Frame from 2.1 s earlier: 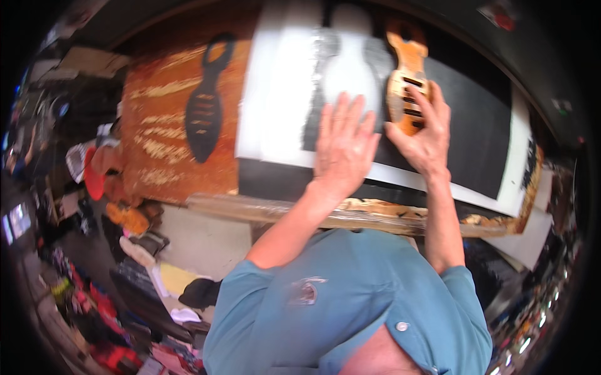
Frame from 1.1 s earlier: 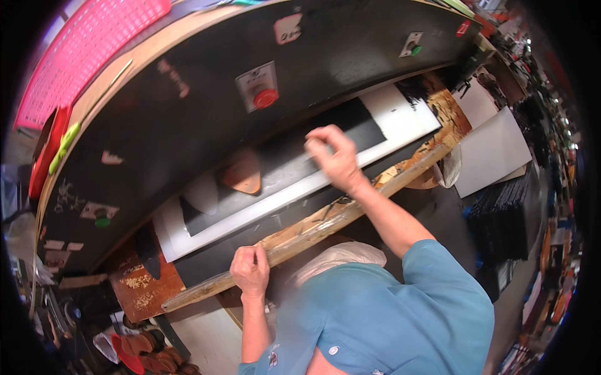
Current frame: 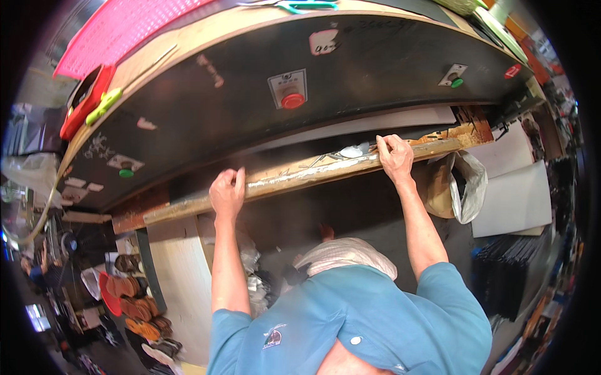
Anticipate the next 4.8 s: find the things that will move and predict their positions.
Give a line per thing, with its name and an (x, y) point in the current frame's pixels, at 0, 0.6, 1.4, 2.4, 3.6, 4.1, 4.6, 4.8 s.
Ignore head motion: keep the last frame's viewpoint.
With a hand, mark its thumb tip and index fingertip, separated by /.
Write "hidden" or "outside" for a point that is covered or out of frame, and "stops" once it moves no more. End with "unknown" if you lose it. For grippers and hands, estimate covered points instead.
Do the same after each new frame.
orange sole-shaped cutting die: (283, 127) (283, 127) (317, 190) (314, 241) (338, 214) (363, 180) (348, 180) (344, 176)
wooden sliding press table with handle bar: (315, 172) (322, 209) (352, 303) stops
black slotted rubber sole: hidden hidden hidden (257, 273) (233, 269) (175, 254) stops
left hand: (241, 170)/(236, 180) (262, 210)/(257, 218) (282, 255)/(277, 243) (238, 297)/(240, 289) (210, 298)/(212, 293) (169, 276)/(167, 275) (173, 268)/(167, 266) (189, 274)/(183, 270)
right hand: (379, 138)/(383, 144) (398, 166)/(398, 177) (303, 242)/(301, 196) (430, 105)/(426, 102) (352, 282)/(348, 232) (366, 244)/(370, 198) (347, 234)/(352, 194) (344, 227)/(349, 190)

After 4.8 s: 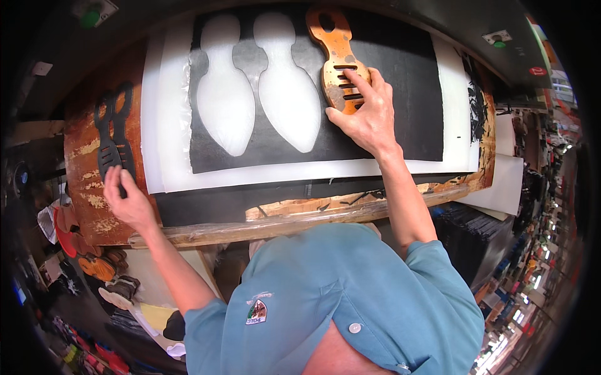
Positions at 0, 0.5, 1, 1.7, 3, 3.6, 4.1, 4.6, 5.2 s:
orange sole-shaped cutting die: (340, 64) (328, 79) (319, 117) hidden (341, 185) (365, 221) (379, 222) (382, 189) (374, 201)
wooden sliding press table with handle bar: (315, 216) (317, 203) (336, 186) (335, 188) (326, 301) (326, 301) (326, 301) (326, 301) (339, 287)
black slotted rubber sole: (107, 145) (161, 288) (161, 288) (161, 288) (161, 288) (161, 288) (161, 288) hidden hidden
black slotted rubber sole: hidden hidden hidden hidden hidden (356, 219) (183, 211) (136, 240) (170, 302)
left hand: (124, 172)/(117, 168) (278, 200)/(278, 203) (257, 194)/(254, 198) (253, 184)/(244, 190) (313, 225)/(310, 211) (358, 260)/(355, 237) (190, 273)/(185, 265) (170, 266)/(157, 261) (320, 281)/(323, 281)
right hand: (336, 112)/(348, 75) (323, 109)/(341, 77) (509, 130)/(501, 126) (405, 160)/(405, 166) (341, 237)/(348, 198) (374, 263)/(370, 221) (387, 266)/(386, 221) (371, 231)/(388, 201) (362, 226)/(382, 203)

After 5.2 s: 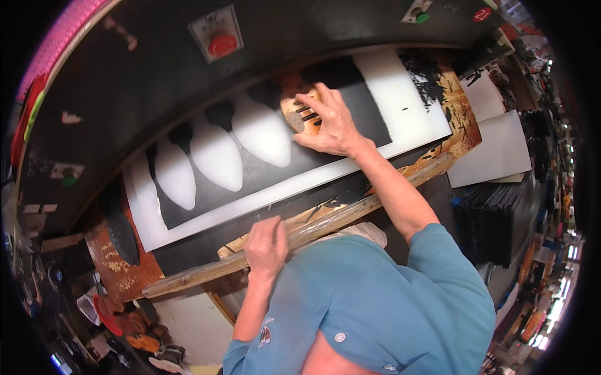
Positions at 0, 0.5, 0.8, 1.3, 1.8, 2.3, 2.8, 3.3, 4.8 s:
orange sole-shaped cutting die: (300, 105) (310, 141) (310, 141) (310, 141) (310, 141) (321, 176) (341, 184) (352, 181) (353, 179)
wooden sliding press table with handle bar: (305, 228) (319, 213) (335, 208) (323, 205) (332, 237) (327, 300) stops
black slotted rubber sole: hidden hidden hidden hidden hidden hidden hidden (175, 227) (129, 277)
left hand: (281, 225)/(280, 221) (263, 218)/(261, 217) (251, 210)/(246, 217) (242, 206)/(236, 215) (270, 245)/(267, 252) (308, 221)/(303, 207) (367, 238)/(342, 212) (185, 273)/(182, 268) (285, 173)/(280, 173)
right hand: (299, 135)/(300, 96) (452, 52)/(446, 60) (400, 140)/(402, 147) (388, 144)/(390, 150) (404, 170)/(403, 179) (329, 224)/(327, 185) (357, 224)/(348, 183) (372, 210)/(356, 176) (355, 221)/(368, 191)

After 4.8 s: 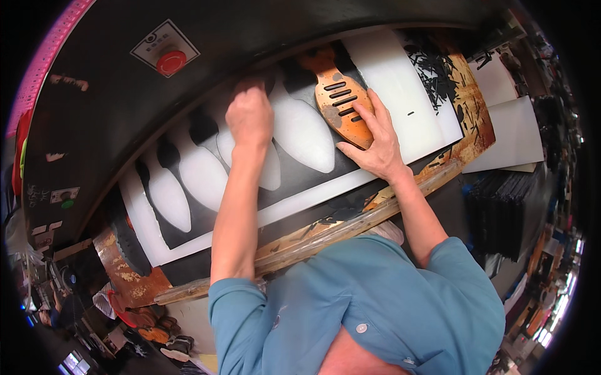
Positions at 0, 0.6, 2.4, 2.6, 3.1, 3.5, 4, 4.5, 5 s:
orange sole-shaped cutting die: (338, 94) (341, 101) (361, 164) (364, 182) (379, 225) (473, 216) (447, 203) (418, 213) (417, 214)
wooden sliding press table with handle bar: (310, 241) (318, 232) (325, 231) (330, 266) (351, 293) stops
black slotted rubber sole: hidden hidden hidden hidden hidden (468, 295) (465, 242) (451, 249) (436, 256)
left hand: (261, 93)/(256, 94) (303, 231)/(303, 231) (322, 259)/(317, 264) (341, 285)/(337, 289) (354, 235)/(349, 220) (366, 235)/(362, 219) (364, 235)/(361, 221) stops
right hand: (343, 142)/(356, 104) (341, 132)/(356, 97) (387, 181)/(401, 149) (360, 205)/(378, 160) (384, 246)/(387, 205) (492, 231)/(472, 194) (474, 200)/(450, 189) (407, 230)/(434, 193) (419, 223)/(438, 191)

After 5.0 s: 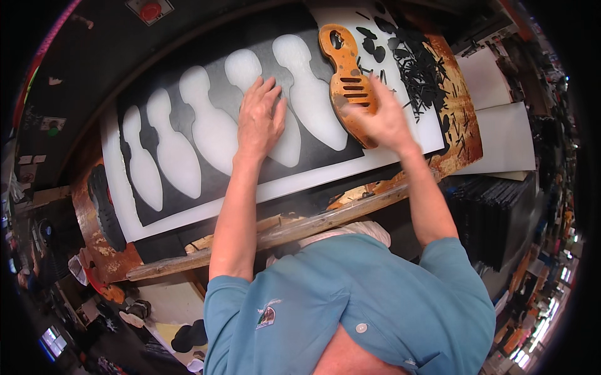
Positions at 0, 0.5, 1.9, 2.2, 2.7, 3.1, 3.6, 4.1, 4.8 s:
orange sole-shaped cutting die: (350, 86) (348, 90) (318, 77) (333, 80) (380, 122) (385, 124) (315, 124) (309, 115) (146, 150)
large black rubber sheet: (230, 112) (230, 112) (230, 112) (232, 112) (232, 108) (237, 139) (256, 159) (248, 146) (260, 128)
black slotted rubber sole: (358, 90) (337, 98) (111, 215) stops
left hand: (281, 103)/(277, 88) (374, 141)/(339, 99) (230, 191)/(202, 161) (275, 177)/(264, 170) (261, 196)/(249, 183) (307, 284)/(302, 277) (321, 302)/(316, 280) (162, 206)/(151, 203) (148, 191)/(147, 192)
right hand: (357, 103)/(380, 72) (363, 121)/(355, 87) (334, 129)/(335, 83) (347, 110)/(348, 71) (400, 160)/(387, 109) (407, 171)/(391, 111) (326, 163)/(324, 113) (337, 173)/(327, 127) (160, 195)/(154, 148)

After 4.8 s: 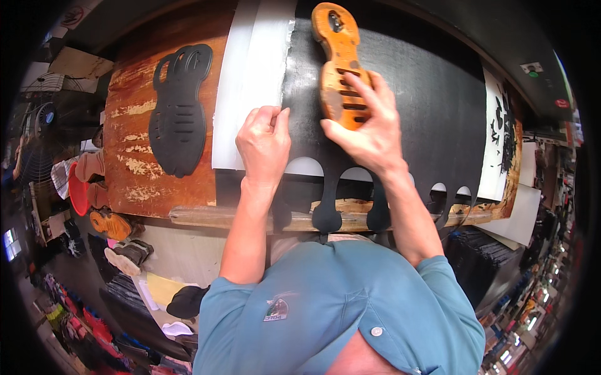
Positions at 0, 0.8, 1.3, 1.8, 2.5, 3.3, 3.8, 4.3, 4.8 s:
orange sole-shaped cutting die: (342, 73) (320, 84) (308, 105) hidden hidden (335, 171) (356, 214) (371, 212) (381, 222)
wooden sliding press table with handle bar: (343, 218) (343, 218) (372, 216) (405, 222) (367, 207) (333, 328) stops
black slotted rubber sole: hidden hidden hidden hidden hidden hidden hidden (287, 252) (194, 242)
left hand: (284, 111)/(280, 112) (289, 152)/(288, 144) (313, 190)/(313, 194) (308, 176)/(303, 175) (322, 174)/(313, 171) (308, 275)/(306, 267) (297, 277)/(291, 267) (276, 279)/(284, 279) (189, 275)/(178, 268)
right hand: (330, 127)/(350, 78) (321, 143)/(341, 95) (478, 132)/(477, 125) (508, 183)/(499, 183) (464, 179)/(462, 184) (336, 236)/(349, 204) (339, 293)/(352, 238) (377, 294)/(371, 231) (381, 299)/(383, 237)

